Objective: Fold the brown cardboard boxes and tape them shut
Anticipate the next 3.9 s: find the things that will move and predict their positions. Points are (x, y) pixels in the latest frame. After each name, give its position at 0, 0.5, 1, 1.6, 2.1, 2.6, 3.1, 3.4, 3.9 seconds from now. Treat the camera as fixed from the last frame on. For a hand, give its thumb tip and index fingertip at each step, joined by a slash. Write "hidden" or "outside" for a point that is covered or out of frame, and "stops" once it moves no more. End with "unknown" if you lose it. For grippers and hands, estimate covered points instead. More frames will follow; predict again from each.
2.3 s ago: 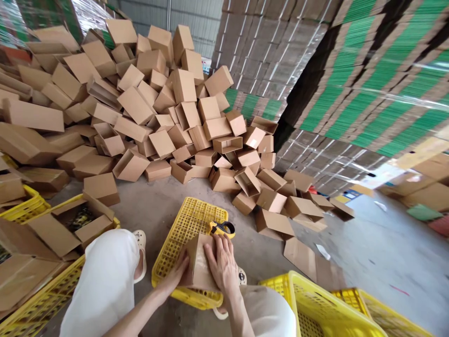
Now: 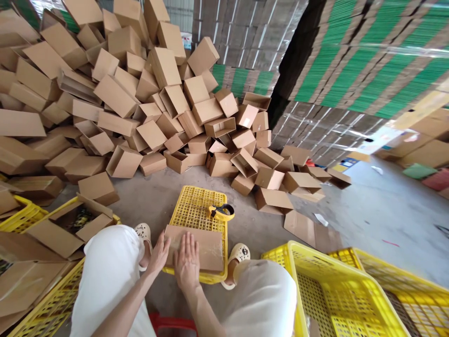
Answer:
right hand: (176, 251)/(183, 235) (210, 248)/(224, 242) (213, 253)/(220, 246) (214, 257)/(216, 246) stops

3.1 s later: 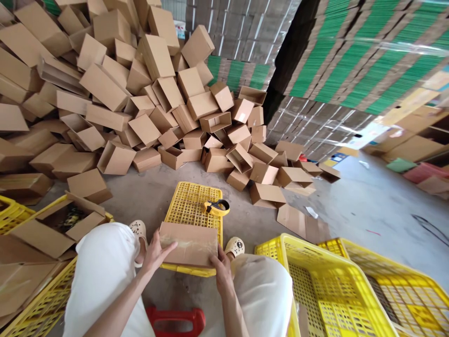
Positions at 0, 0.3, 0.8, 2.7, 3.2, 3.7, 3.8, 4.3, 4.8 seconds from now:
small taped brown cardboard box: (188, 245) (188, 246) (188, 245) (185, 245) (191, 244) (197, 240) (204, 244) (216, 245) (217, 246)
right hand: (211, 255)/(211, 239) (210, 254)/(211, 240) (210, 252)/(212, 240) (205, 244)/(214, 233) (223, 239)/(215, 240) (221, 239)/(217, 227) (227, 240)/(222, 226) (226, 236)/(227, 217) (232, 227)/(228, 222)

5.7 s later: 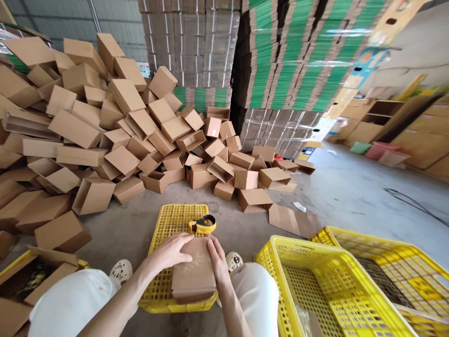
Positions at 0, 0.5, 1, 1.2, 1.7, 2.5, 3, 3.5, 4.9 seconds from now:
left hand: (189, 256)/(195, 237) (205, 246)/(202, 238) (203, 251)/(206, 238) (201, 252)/(206, 235) (185, 264)/(190, 243) (191, 269)/(191, 246) (192, 276)/(191, 248) (185, 266)/(189, 247) (202, 294)/(201, 260)

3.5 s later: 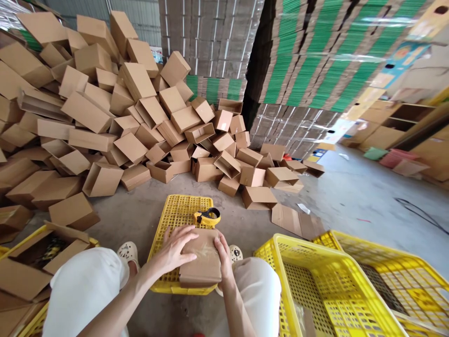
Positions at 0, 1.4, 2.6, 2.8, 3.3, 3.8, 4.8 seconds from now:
left hand: (193, 255)/(198, 238) (210, 282)/(210, 251) (187, 242)/(190, 245) (189, 244)/(189, 236) (200, 251)/(185, 226) (192, 246)/(189, 228) (188, 257)/(184, 246)

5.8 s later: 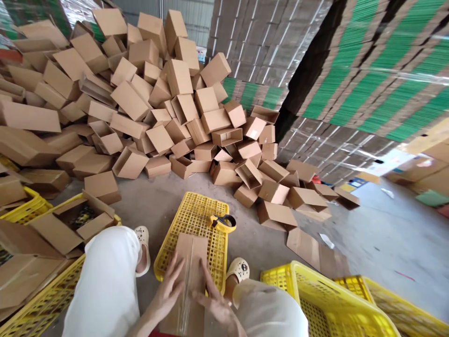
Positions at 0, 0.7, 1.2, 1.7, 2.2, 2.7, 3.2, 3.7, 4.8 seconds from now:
small taped brown cardboard box: (186, 285) (183, 277) (183, 279) (182, 278) (183, 277) (183, 277) (189, 276) (189, 273) (187, 270)
left hand: (183, 278)/(186, 258) (186, 237)/(188, 226) (186, 234)/(187, 224) (183, 245)/(187, 228) (181, 268)/(183, 243) (166, 331)/(178, 276) (171, 305)/(187, 273) (182, 286)/(190, 263) (191, 245)/(192, 227)
right hand: (196, 290)/(202, 262) (185, 259)/(206, 234) (194, 230)/(197, 229) (195, 230)/(198, 232) (197, 230)/(197, 233) (196, 237)/(201, 227) (187, 312)/(189, 287) (196, 267)/(195, 248) (189, 277)/(190, 258)

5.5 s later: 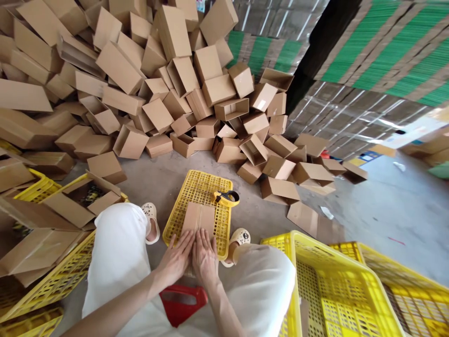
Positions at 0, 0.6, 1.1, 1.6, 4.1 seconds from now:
small taped brown cardboard box: (196, 239) (196, 231) (197, 229) (195, 231) (210, 211)
left hand: (186, 252)/(196, 235) (195, 215)/(199, 204) (192, 233)/(197, 219) (174, 282)/(191, 260) (203, 207)/(194, 192)
right hand: (198, 245)/(196, 231) (202, 211)/(201, 201) (199, 247)/(197, 231) (195, 287)/(190, 261) (217, 222)/(229, 208)

